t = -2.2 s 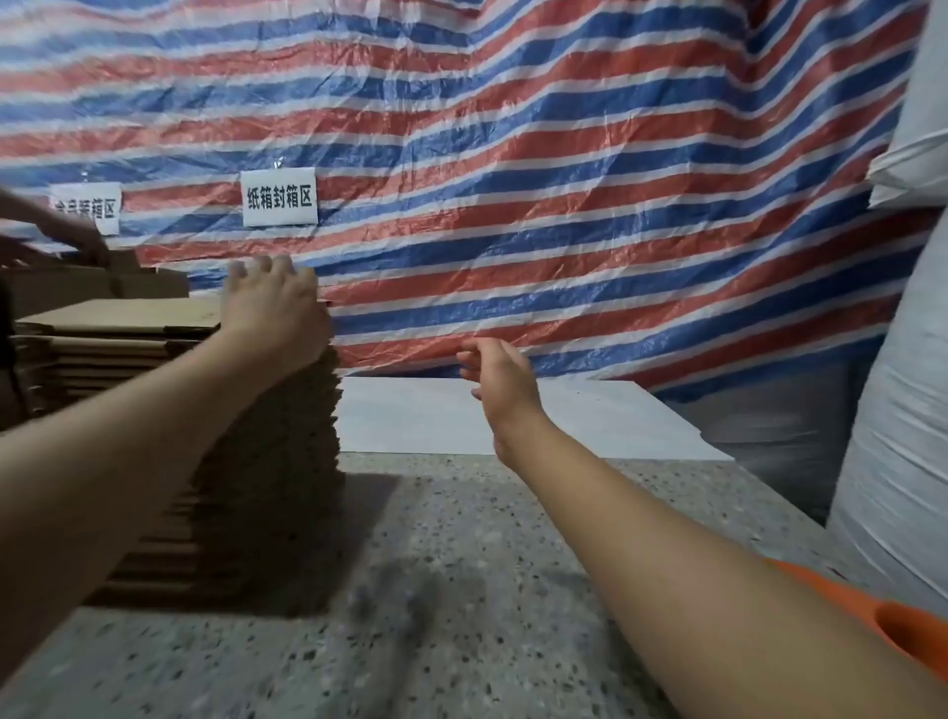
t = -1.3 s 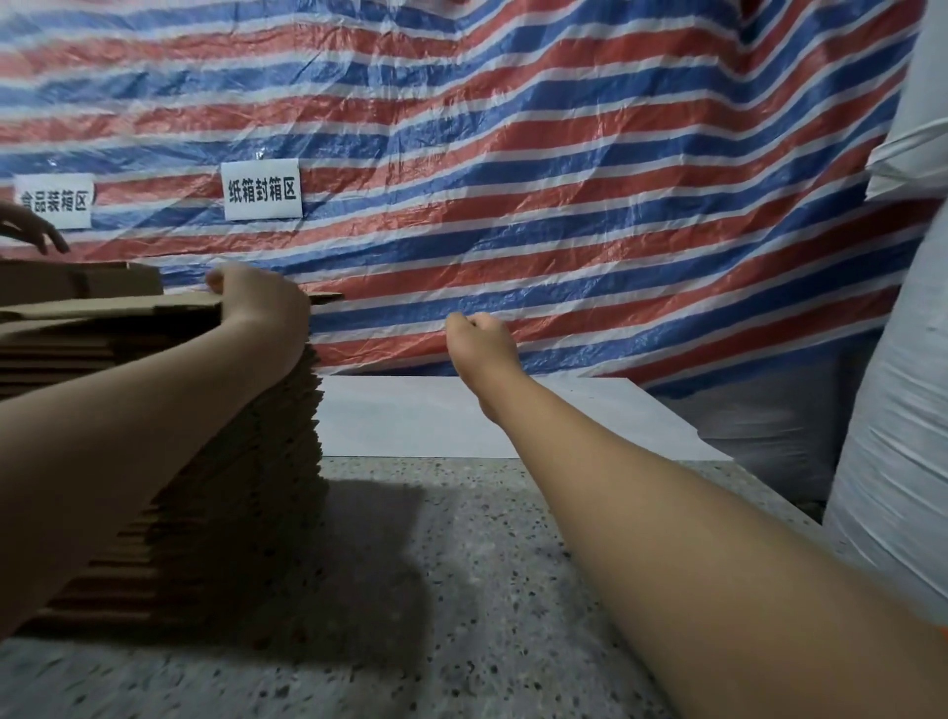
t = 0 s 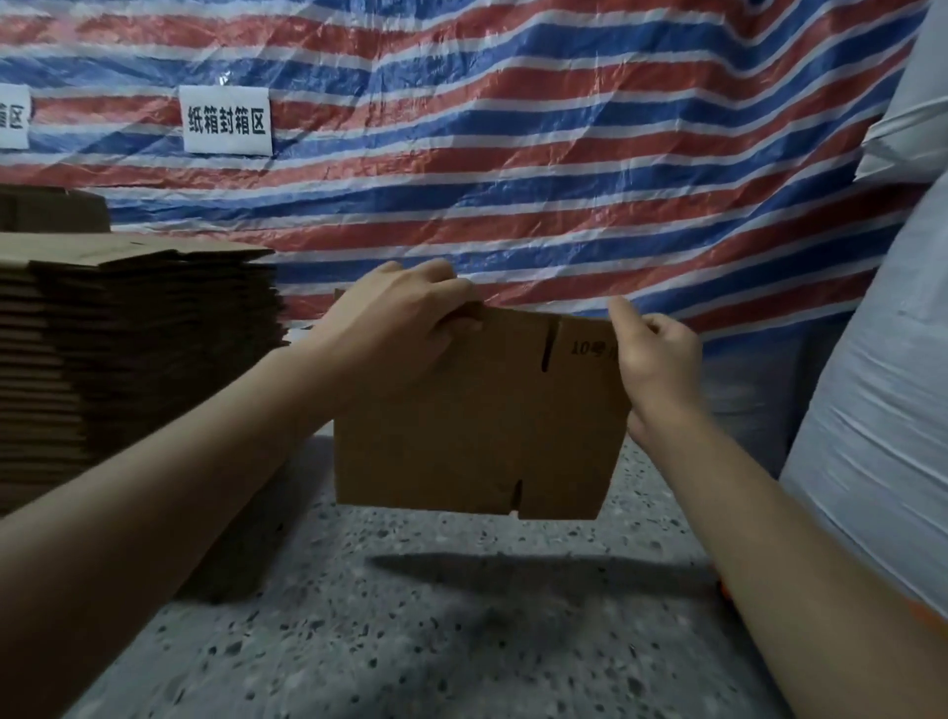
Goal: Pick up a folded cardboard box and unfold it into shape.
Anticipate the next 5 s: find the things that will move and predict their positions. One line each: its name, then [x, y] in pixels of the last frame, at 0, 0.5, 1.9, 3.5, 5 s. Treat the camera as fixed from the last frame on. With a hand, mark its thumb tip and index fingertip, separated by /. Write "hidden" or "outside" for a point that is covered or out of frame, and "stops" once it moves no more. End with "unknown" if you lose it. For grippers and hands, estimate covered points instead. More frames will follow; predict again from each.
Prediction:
brown cardboard box: [477, 412] [488, 467] [509, 475] [503, 472] hidden
left hand: [472, 312]/[486, 298] [397, 330]/[393, 372] [412, 361]/[452, 385] [418, 372]/[423, 357] unknown
right hand: [615, 295]/[627, 341] [608, 348]/[604, 380] [595, 386]/[559, 423] [618, 343]/[583, 340] unknown

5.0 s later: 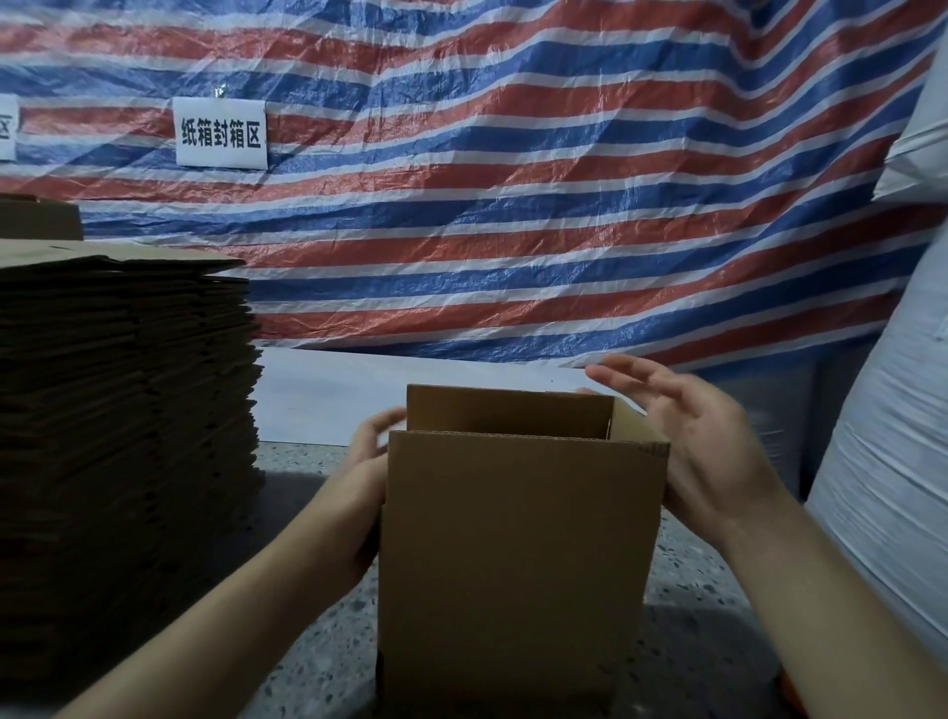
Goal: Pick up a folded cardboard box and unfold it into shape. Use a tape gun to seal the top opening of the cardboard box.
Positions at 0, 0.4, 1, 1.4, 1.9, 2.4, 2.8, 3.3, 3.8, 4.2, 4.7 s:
brown cardboard box: hidden [517, 550] [516, 543] [510, 550] [506, 551] [505, 558] [504, 561] [523, 574] stops
orange and blue tape gun: [789, 692] [789, 692] [789, 692] [789, 692] [789, 692] [789, 692] [789, 692] [789, 692] outside [867, 684] [683, 345]

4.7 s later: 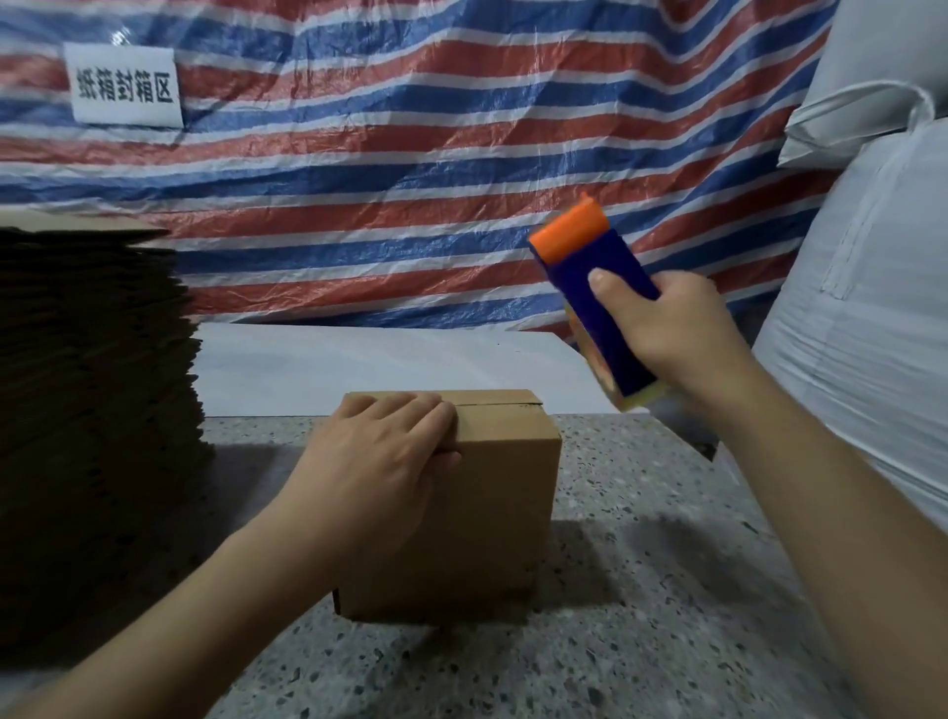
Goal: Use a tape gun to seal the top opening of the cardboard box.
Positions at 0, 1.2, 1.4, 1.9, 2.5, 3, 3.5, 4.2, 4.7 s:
brown cardboard box: [462, 504] [442, 497] stops
orange and blue tape gun: [604, 304] [476, 324] [478, 326] [539, 333] [500, 345] [491, 348] [488, 350] [509, 348] [616, 374]
left hand: [460, 440]/[448, 421] [377, 295]/[396, 305] [384, 298]/[388, 319] [347, 338]/[357, 344] [320, 367]/[318, 432] [337, 403]/[329, 457] [337, 437]/[329, 490] [365, 386]/[359, 425] [365, 384]/[354, 429]
right hand: [592, 266]/[606, 314] [453, 254]/[458, 304] [447, 254]/[453, 302] [483, 281]/[509, 320] [422, 319]/[482, 338] [417, 334]/[472, 346] [409, 340]/[457, 348] [429, 324]/[488, 337] [539, 356]/[588, 370]

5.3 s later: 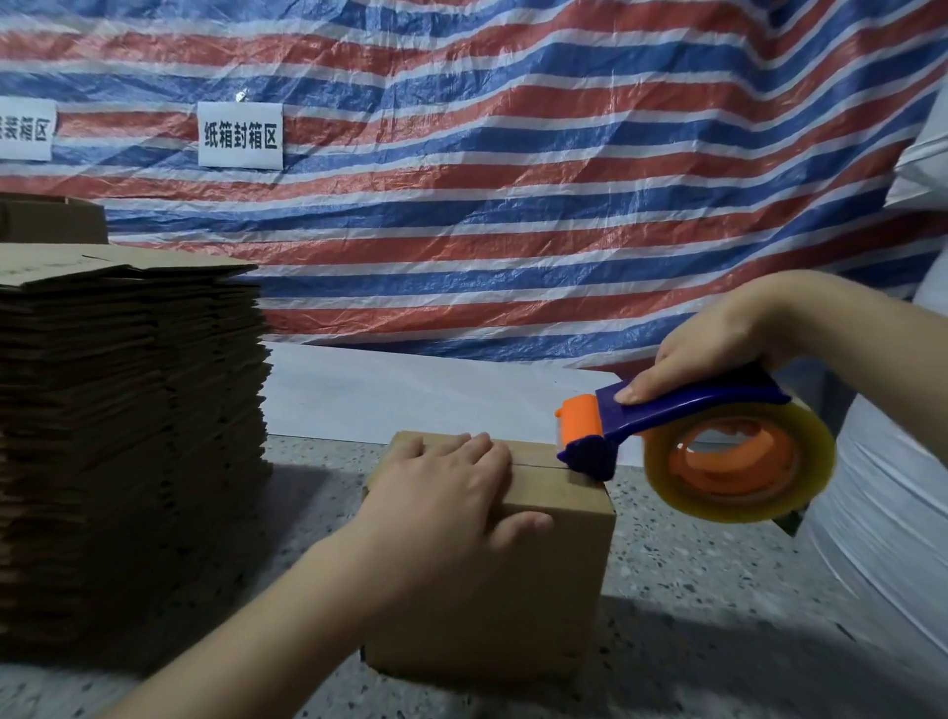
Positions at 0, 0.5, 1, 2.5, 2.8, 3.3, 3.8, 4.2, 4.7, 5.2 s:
brown cardboard box: [501, 571] [489, 564] [484, 557] [477, 563] [481, 571] [489, 578] [483, 563] [465, 452] [425, 381] [401, 392]
orange and blue tape gun: [708, 442] [756, 485] [779, 495] [748, 597] stops
left hand: [555, 516]/[512, 453] [638, 536]/[577, 429] [630, 539]/[604, 449] [627, 551]/[596, 437] [612, 483]/[594, 414] [506, 411]/[475, 353] [384, 518]/[384, 474] [386, 404]/[387, 409] [371, 367]/[369, 372] [360, 366]/[356, 377]
right hand: [628, 409]/[669, 426] [666, 442]/[706, 468] [681, 470]/[743, 479] [583, 496]/[554, 506] [618, 452]/[580, 415] [573, 513]/[584, 454] [554, 552]/[524, 614] [549, 415]/[557, 448] [479, 382]/[469, 389] [431, 386]/[434, 401]

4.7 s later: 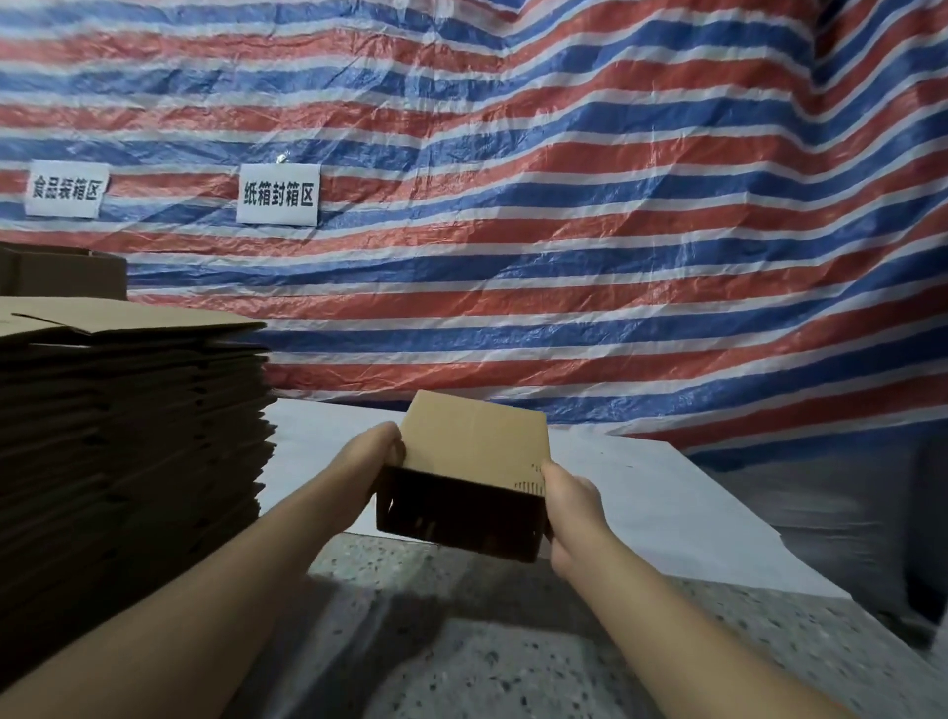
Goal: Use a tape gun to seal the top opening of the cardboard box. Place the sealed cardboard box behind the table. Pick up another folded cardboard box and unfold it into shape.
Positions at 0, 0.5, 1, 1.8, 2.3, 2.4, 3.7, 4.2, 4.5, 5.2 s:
brown cardboard box: [467, 471] [431, 471] [436, 462] [419, 484] stops
brown cardboard box: [104, 317] [104, 317] [104, 317] [104, 317] [45, 351] [49, 345] [531, 532] [536, 632] stops
left hand: [399, 449]/[396, 457] [384, 437]/[378, 450] [374, 441]/[366, 449] [194, 294]/[170, 220] [100, 390]/[123, 353] [100, 366]/[127, 328] [424, 370]/[396, 380] [419, 453]/[409, 484] [427, 447]/[404, 488] [435, 471]/[470, 504]
right hand: [535, 471]/[521, 480] [467, 465]/[469, 482] [482, 470]/[505, 485] [535, 416]/[540, 435] [493, 403]/[512, 421] [477, 398]/[485, 425] [776, 379]/[754, 444] [724, 479]/[689, 538] [709, 479]/[681, 520] [707, 486]/[705, 545]

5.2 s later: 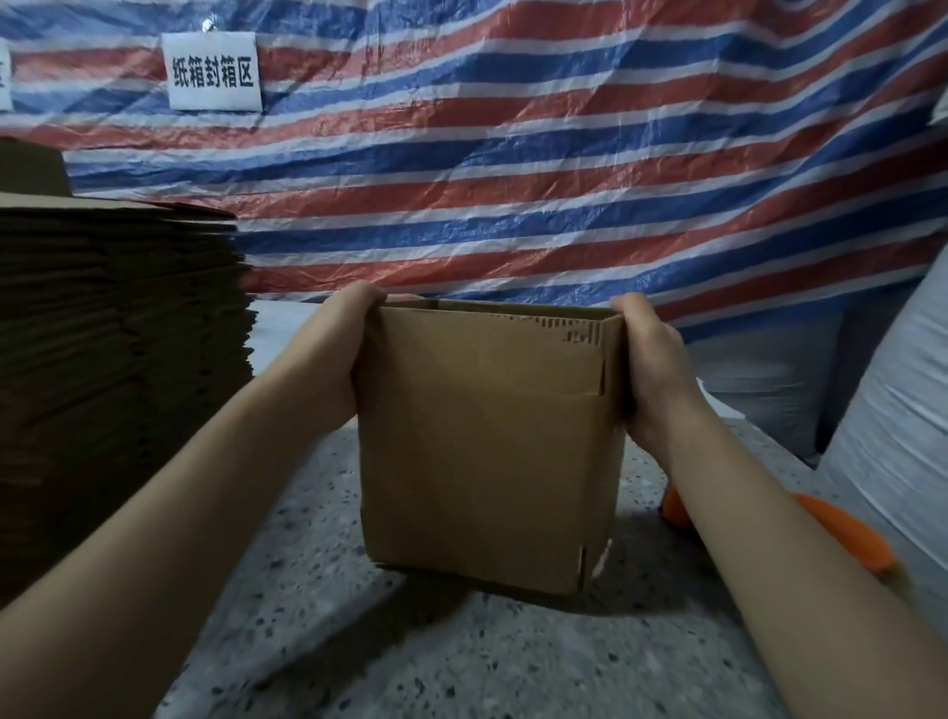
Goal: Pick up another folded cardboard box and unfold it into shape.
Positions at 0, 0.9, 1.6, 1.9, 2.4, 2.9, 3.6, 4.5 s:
brown cardboard box: [489, 445] [510, 444] [515, 445] [512, 444] [508, 445] [506, 453] [505, 465] [513, 470]
left hand: [393, 298]/[421, 318] [408, 301]/[449, 325] [431, 351]/[436, 333] [436, 336]/[455, 334] [438, 358]/[459, 361] [438, 344]/[442, 359] [433, 347]/[430, 352] [551, 405]/[542, 380]
right hand: [604, 300]/[596, 338] [613, 314]/[572, 345] [623, 336]/[577, 353] [621, 331]/[571, 355] [566, 364]/[561, 379] [570, 348]/[546, 363] [592, 349]/[564, 353] [579, 357]/[565, 380]

